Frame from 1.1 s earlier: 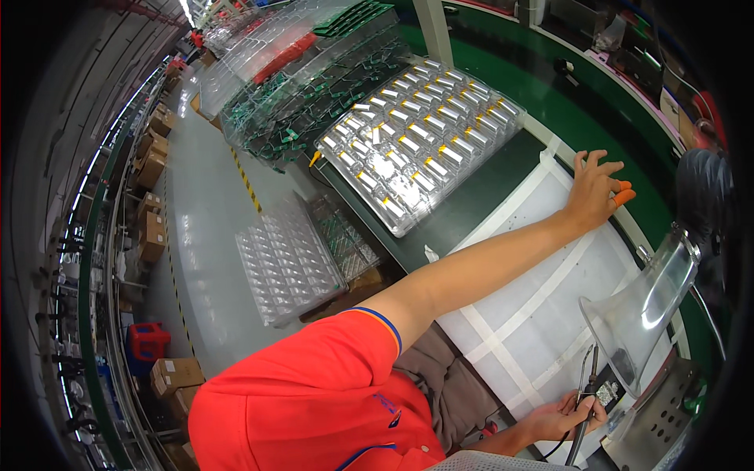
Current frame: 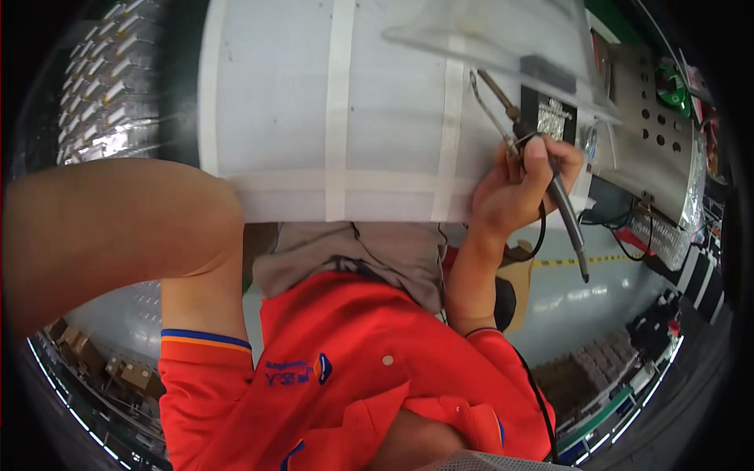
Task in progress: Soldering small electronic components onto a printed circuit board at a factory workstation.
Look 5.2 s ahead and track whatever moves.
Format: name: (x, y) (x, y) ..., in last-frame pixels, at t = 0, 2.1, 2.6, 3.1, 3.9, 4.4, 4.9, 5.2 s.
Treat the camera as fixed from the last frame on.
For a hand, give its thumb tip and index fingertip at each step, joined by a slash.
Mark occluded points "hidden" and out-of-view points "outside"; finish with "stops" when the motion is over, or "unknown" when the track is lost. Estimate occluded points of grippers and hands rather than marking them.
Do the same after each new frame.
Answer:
soldering iron with solder feed tube: (533, 147) (554, 153) (549, 137) (522, 151) (524, 155) (522, 176) (524, 163) (519, 161)
right hand: (538, 140)/(551, 146) (528, 148)/(539, 141) (521, 133)/(537, 139) (532, 133)/(550, 131) (527, 144)/(542, 148) (529, 158)/(540, 163) (528, 153)/(538, 158) (523, 146)/(534, 151)

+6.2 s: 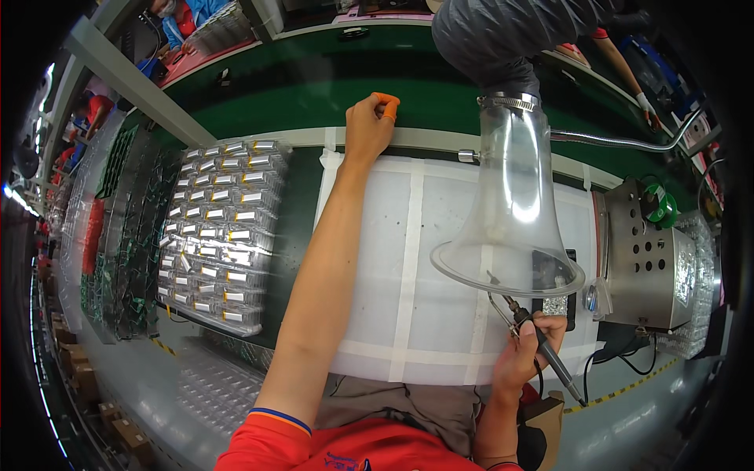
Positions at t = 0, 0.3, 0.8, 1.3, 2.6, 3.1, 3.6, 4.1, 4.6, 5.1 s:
soldering iron with solder feed tube: (531, 329) (531, 329) (530, 329) (577, 376) (568, 298) stops
right hand: (529, 323)/(540, 323) (528, 324)/(539, 323) (528, 321)/(538, 322) (587, 380)/(585, 365) unknown

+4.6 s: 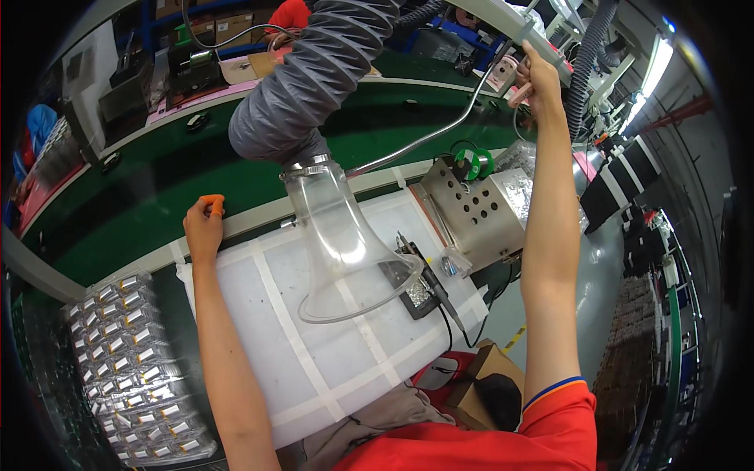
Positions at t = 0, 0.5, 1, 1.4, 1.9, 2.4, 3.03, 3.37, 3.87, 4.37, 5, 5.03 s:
small pink digital clock: (520, 94) (538, 145) (539, 170) (508, 188) (534, 105) (506, 91) (518, 99) (510, 93) (499, 67) hidden hidden hidden
right hand: (528, 43)/(520, 65) (584, 48)/(580, 101) (590, 63)/(581, 116) (500, 80)/(503, 120) (533, 76)/(535, 77) (516, 89)/(517, 84) (527, 95)/(530, 98) (512, 103)/(509, 105) (501, 61)/(503, 61) (509, 48)/(506, 38) (512, 52)/(518, 45) (512, 52)/(518, 45)

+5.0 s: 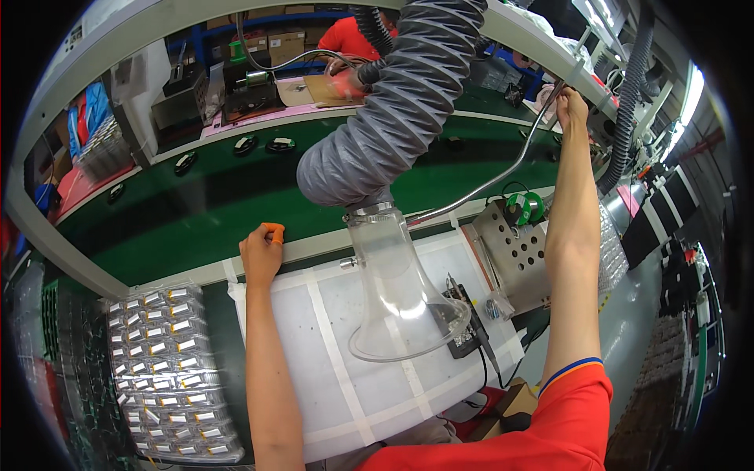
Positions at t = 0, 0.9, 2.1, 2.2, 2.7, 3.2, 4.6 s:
soldering iron with solder feed tube: (474, 320) (474, 320) (474, 320) (474, 320) (474, 320) (474, 320) (482, 350)
left hand: (276, 234)/(277, 230) (275, 233)/(273, 229) (274, 231)/(273, 228) (274, 230)/(273, 227) (274, 225)/(274, 222) (277, 227)/(266, 215) (252, 196)/(235, 183)
right hand: (562, 88)/(567, 81) (564, 83)/(560, 69) (561, 84)/(555, 77) (563, 88)/(558, 84) (629, 177)/(612, 163) (500, 379)/(470, 361) (521, 377)/(506, 362)

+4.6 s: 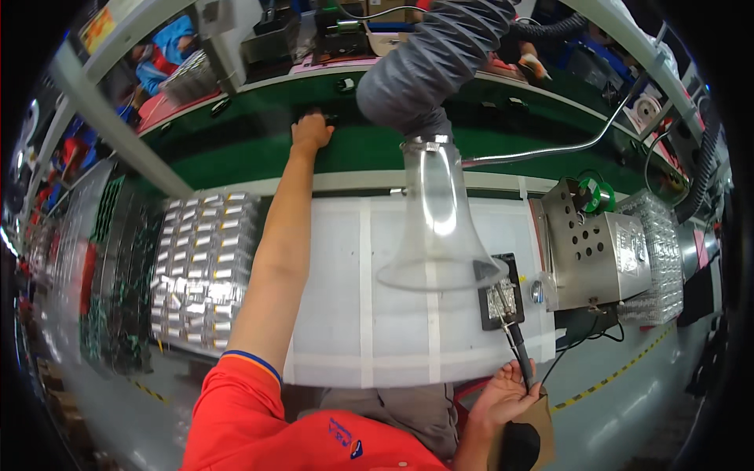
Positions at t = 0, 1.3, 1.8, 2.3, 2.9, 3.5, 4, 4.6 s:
soldering iron with solder feed tube: (515, 336) (478, 349) (413, 337) (406, 328) (402, 324) (445, 324) stops
black oval housing with green circuit board: (326, 119) (370, 304) stops
small silver battery with yellow tape: hidden (208, 274) (364, 355) (365, 355) (360, 350) (354, 314) (360, 303) (359, 302)
left hand: (331, 130)/(316, 116) (232, 270)/(219, 265) (376, 356)/(376, 351) (376, 358)/(375, 353) (373, 348)/(371, 344) (360, 311)/(360, 307) (368, 297)/(368, 294) (366, 298)/(367, 296)
right hand: (541, 380)/(533, 358) (481, 351)/(482, 339) (399, 359)/(408, 328) (390, 351)/(400, 317) (383, 348)/(396, 311) (429, 327)/(445, 312) (431, 317)/(447, 315) (437, 318)/(452, 314)

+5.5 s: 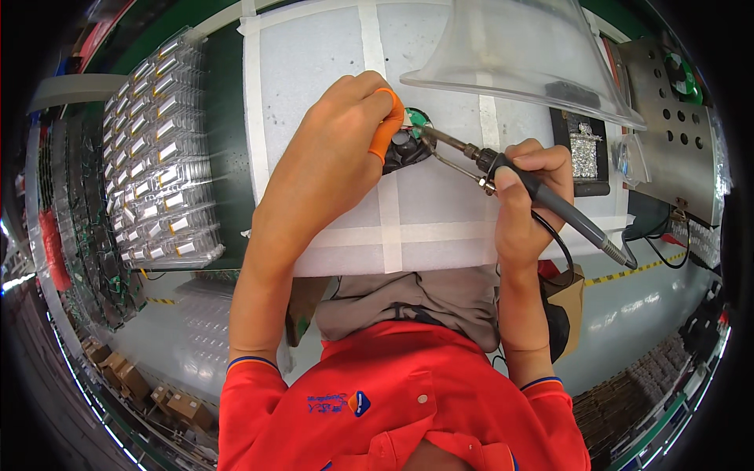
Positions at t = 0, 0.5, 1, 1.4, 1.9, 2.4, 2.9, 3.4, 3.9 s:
soldering iron with solder feed tube: (512, 174) (535, 185) (531, 194) (540, 200) (560, 185) (553, 184) (511, 180) (495, 191) (490, 189)
black oval housing with green circuit board: (401, 139) (371, 125) outside outside stops
black oval housing with green circuit board: hidden hidden hidden outside (382, 144) (375, 143) (375, 143) (380, 145) (382, 145)
small silver battery with yellow tape: (362, 127) (357, 121) (229, 24) (186, 0) stops
small silver battery with yellow tape: hidden hidden hidden hidden hidden (131, 169) (326, 154) (353, 144) (355, 145)
left hand: (395, 120)/(393, 115) (350, 96)/(349, 93) outside outside (362, 179)/(354, 136) (144, 160)/(131, 173) (345, 158)/(346, 145) (368, 141)/(366, 133) (361, 142)/(364, 133)
right hand: (500, 168)/(524, 163) (529, 179)/(546, 180) (526, 188)/(540, 183) (527, 187)/(540, 181) (563, 181)/(573, 180) (552, 180)/(565, 175) (502, 177)/(522, 170) (481, 188)/(503, 181) (474, 185)/(497, 175)

